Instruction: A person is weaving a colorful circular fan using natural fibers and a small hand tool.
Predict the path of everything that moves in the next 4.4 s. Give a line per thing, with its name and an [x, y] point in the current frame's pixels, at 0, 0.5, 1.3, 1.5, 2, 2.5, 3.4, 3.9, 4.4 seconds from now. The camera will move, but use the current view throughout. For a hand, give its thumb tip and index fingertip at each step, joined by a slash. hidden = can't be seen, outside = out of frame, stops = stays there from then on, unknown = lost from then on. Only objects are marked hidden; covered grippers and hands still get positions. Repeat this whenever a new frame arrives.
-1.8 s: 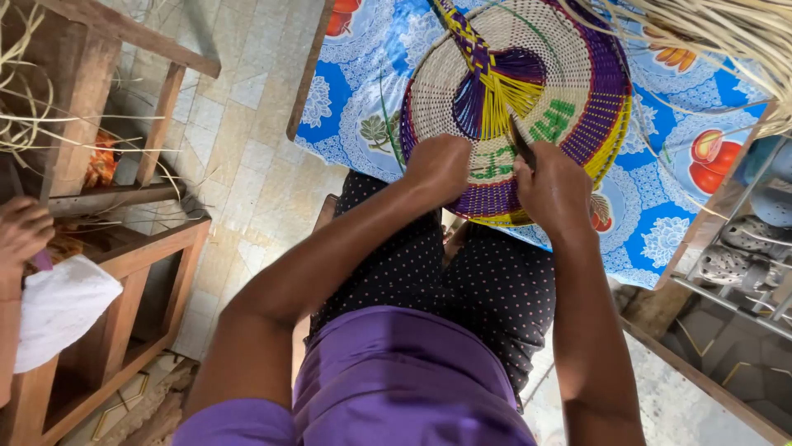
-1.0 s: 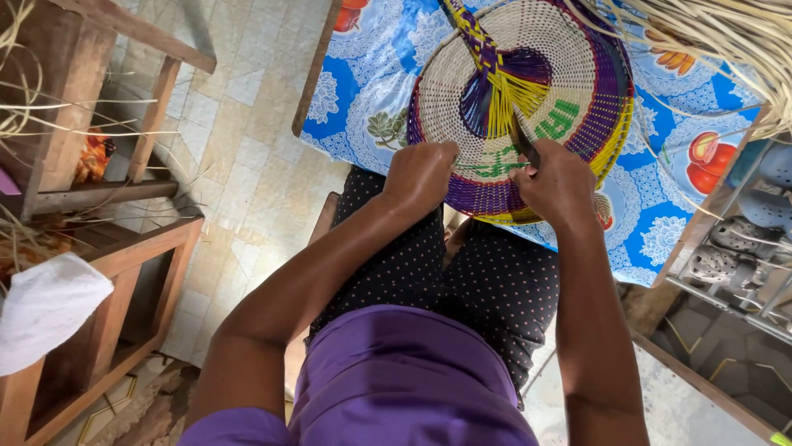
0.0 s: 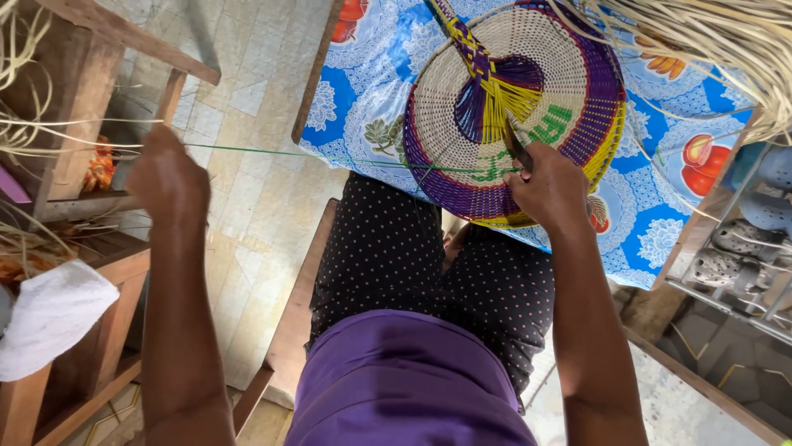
small knife: [520, 151] [526, 151] [520, 150] [523, 154] [527, 154] [526, 154] [526, 154] [558, 146] [535, 183]
green fiber strand: [334, 159] [419, 98] [469, 169] [399, 165] [380, 116] [322, 66] [305, 63] stops
left hand: [179, 168]/[172, 152] [483, 169]/[469, 161] [440, 172]/[440, 174] [311, 170]/[313, 162] [481, 168]/[470, 175] [454, 182]/[434, 177] [464, 172]/[456, 174] [452, 167]/[446, 175] [448, 170]/[446, 177]
right hand: [507, 176]/[523, 168] [509, 177]/[524, 168] [506, 178]/[519, 167] [508, 178]/[523, 170] [512, 166]/[525, 169] [515, 173]/[523, 169] [515, 167]/[525, 164] [561, 155]/[547, 163] [539, 192]/[530, 166]

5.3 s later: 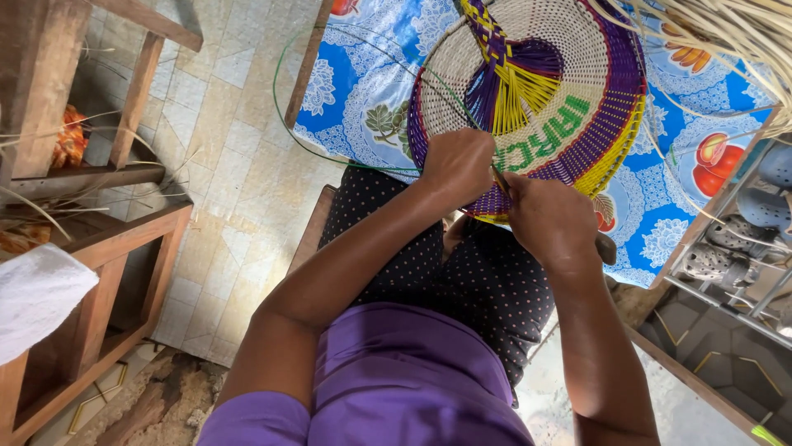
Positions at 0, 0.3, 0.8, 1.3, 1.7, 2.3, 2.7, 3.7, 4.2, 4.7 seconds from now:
small knife: [505, 186] [505, 186] [562, 164] [585, 146] [556, 156] [585, 139] [588, 138] [537, 142] stops
green fiber strand: [303, 33] [287, 72] [454, 79] [456, 31] [455, 32] [456, 19] [531, 33] [400, 27] [430, 217] [443, 182]
left hand: [480, 167]/[474, 171] [488, 156]/[484, 153] [487, 198]/[467, 221] [474, 162]/[491, 159] [474, 166]/[484, 165] [479, 171]/[485, 167] [478, 170]/[482, 164] [477, 166]/[472, 163] [459, 176]/[457, 179] [380, 168]/[395, 161]
right hand: [512, 196]/[499, 183] [510, 200]/[503, 195] [533, 179]/[544, 181] [559, 149]/[576, 162] [547, 167]/[566, 175] [549, 155]/[570, 165] [546, 159]/[564, 169] [523, 161]/[536, 156] [518, 162]/[538, 160] [521, 166]/[532, 157]

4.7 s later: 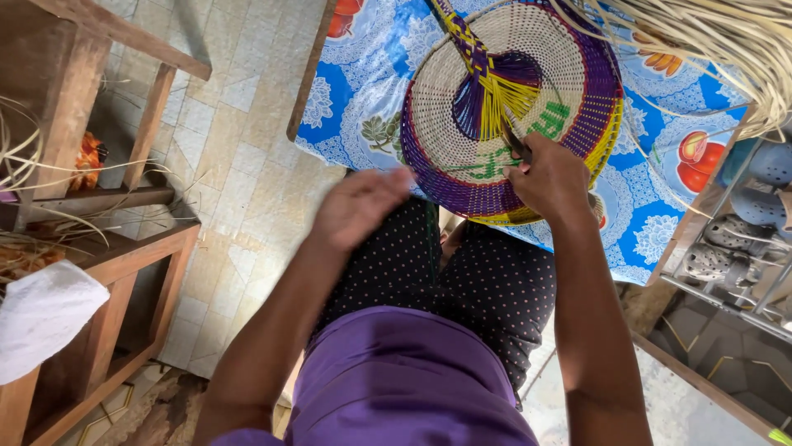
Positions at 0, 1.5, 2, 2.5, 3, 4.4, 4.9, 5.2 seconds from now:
small knife: [516, 144] [523, 148] [524, 150] [522, 149] [533, 147] [495, 184] stops
green fiber strand: [436, 186] [428, 88] [303, 57] [316, 68] [297, 60] [298, 59] [306, 56] [309, 38]
left hand: [376, 175]/[390, 168] [477, 168]/[465, 172] [441, 178]/[429, 179] [449, 167]/[442, 172] [430, 163]/[428, 163] [463, 170]/[463, 173] [474, 168]/[471, 171] [472, 147]/[469, 138]
right hand: [508, 168]/[519, 159] [513, 159]/[524, 166] [514, 160]/[521, 156] [514, 160]/[521, 159] [525, 154]/[527, 158] [506, 191]/[493, 176] [502, 199]/[494, 192] [506, 191]/[495, 179]

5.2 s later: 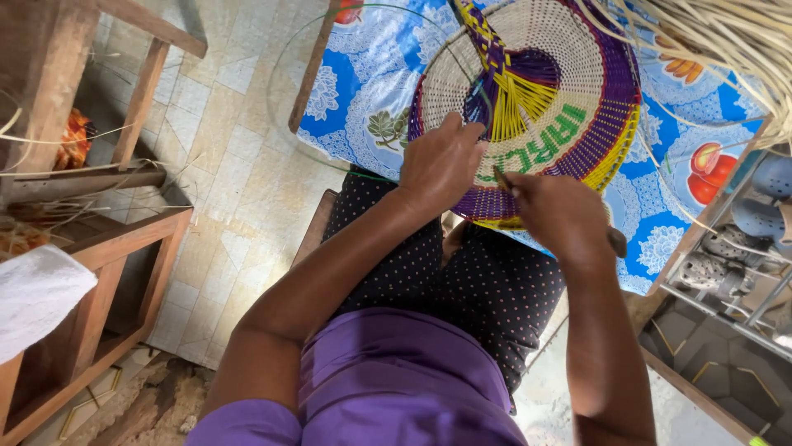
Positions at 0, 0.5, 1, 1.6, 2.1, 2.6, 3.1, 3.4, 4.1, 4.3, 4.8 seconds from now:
small knife: [507, 183] [545, 174] [583, 150] [594, 143] [567, 144] [583, 136] [583, 141] [580, 144] [532, 144] stops
green fiber strand: [316, 21] [399, 40] [416, 47] [418, 55] [417, 45] [417, 64] [428, 39] [398, 213] [384, 209] [456, 167] [462, 168]
left hand: [482, 146]/[478, 136] [495, 198]/[503, 215] [468, 171]/[488, 162] [464, 171]/[487, 162] [463, 174]/[487, 163] [464, 172]/[488, 162] [466, 170]/[484, 165] [472, 178]/[485, 162] [471, 167]/[462, 170] [421, 172]/[414, 174] [418, 178]/[421, 176]
right hand: [515, 193]/[504, 180] [508, 190]/[517, 187] [549, 156]/[567, 162] [561, 152]/[578, 161] [546, 155]/[561, 160] [547, 156]/[563, 156] [545, 160]/[559, 168] [545, 162]/[568, 170] [521, 162]/[540, 154] [521, 156]/[537, 162] [520, 174]/[531, 162]

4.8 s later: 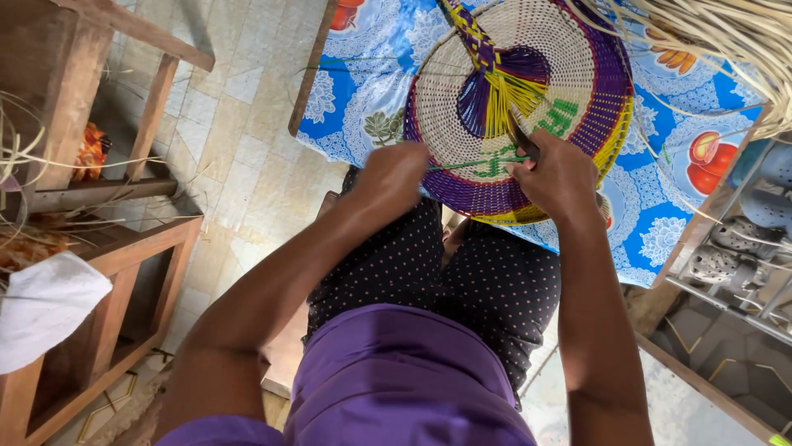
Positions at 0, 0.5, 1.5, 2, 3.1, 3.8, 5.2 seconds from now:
small knife: [523, 140] [522, 138] [525, 139] [533, 143] [562, 140] [526, 177] [497, 180]
green fiber strand: [458, 165] [419, 156] [457, 166] [316, 46] [307, 44] [309, 42] [306, 60]
left hand: [414, 176]/[418, 174] [337, 113]/[336, 111] [430, 139]/[417, 135] [437, 166]/[428, 165] [450, 161]/[442, 166] [448, 163]/[442, 166] [486, 159]/[484, 165]
right hand: [516, 168]/[526, 156] [495, 153]/[523, 152] [505, 154]/[523, 159] [522, 153]/[526, 157] [557, 146]/[544, 156] [533, 191]/[525, 164] [501, 190]/[495, 187]

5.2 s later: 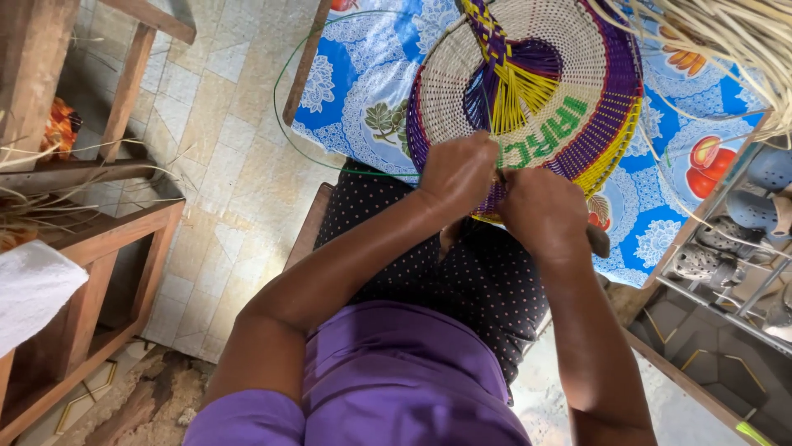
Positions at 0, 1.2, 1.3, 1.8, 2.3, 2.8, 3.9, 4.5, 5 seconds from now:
small knife: [502, 181] [561, 142] [577, 132] [580, 134] [576, 133] [537, 133] stops
green fiber strand: [303, 43] [413, 46] [413, 43] [431, 39] [428, 49] [413, 22] [359, 151] [598, 32] [450, 163]
left hand: [491, 158]/[489, 164] [473, 160]/[493, 153] [473, 162]/[490, 155] [472, 164]/[484, 159] [478, 168]/[485, 158] [476, 153]/[478, 159] [218, 150]/[210, 148] [471, 159]/[473, 163] [383, 126]/[368, 129]
right hand: [507, 192]/[499, 188] [549, 151]/[562, 164] [560, 139]/[566, 157] [542, 152]/[565, 164] [542, 157]/[566, 164] [521, 157]/[533, 155] [518, 166]/[536, 158] [520, 165]/[530, 156] [511, 153]/[534, 155]

